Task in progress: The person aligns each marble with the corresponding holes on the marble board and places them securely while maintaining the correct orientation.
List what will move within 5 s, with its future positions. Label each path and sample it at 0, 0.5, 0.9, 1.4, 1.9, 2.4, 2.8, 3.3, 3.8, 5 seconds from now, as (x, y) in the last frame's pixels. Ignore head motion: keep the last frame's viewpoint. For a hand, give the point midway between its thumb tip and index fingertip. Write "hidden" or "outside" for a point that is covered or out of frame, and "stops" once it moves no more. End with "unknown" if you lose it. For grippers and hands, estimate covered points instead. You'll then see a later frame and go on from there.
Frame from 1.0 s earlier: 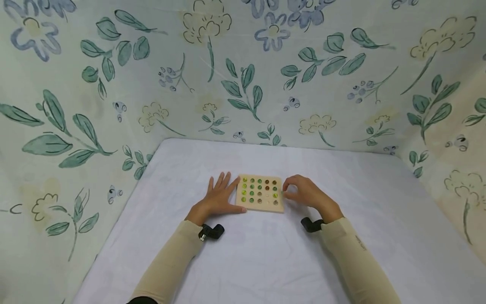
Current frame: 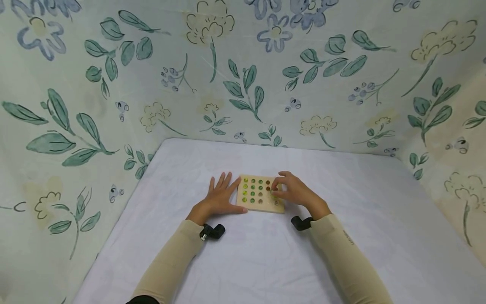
right hand: (278, 194) (276, 195) (274, 196) (274, 196) (274, 197) (278, 195) (284, 193) (288, 190) (291, 190) (290, 196)

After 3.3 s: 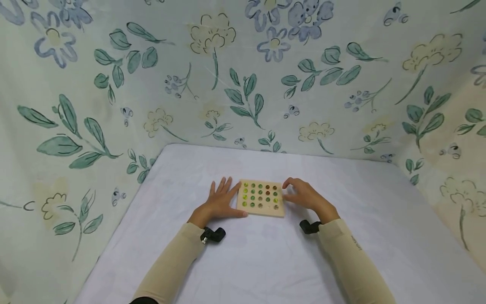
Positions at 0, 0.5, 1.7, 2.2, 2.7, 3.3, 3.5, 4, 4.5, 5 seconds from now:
clear greenish glass marble: hidden (285, 198) (284, 197) (285, 198) (285, 198) (286, 199) (285, 198) (281, 195) (272, 199) (269, 203)
right hand: (288, 193) (290, 194) (289, 200) (290, 201) (290, 201) (290, 201) (290, 200) (285, 198) (277, 203) (274, 205)

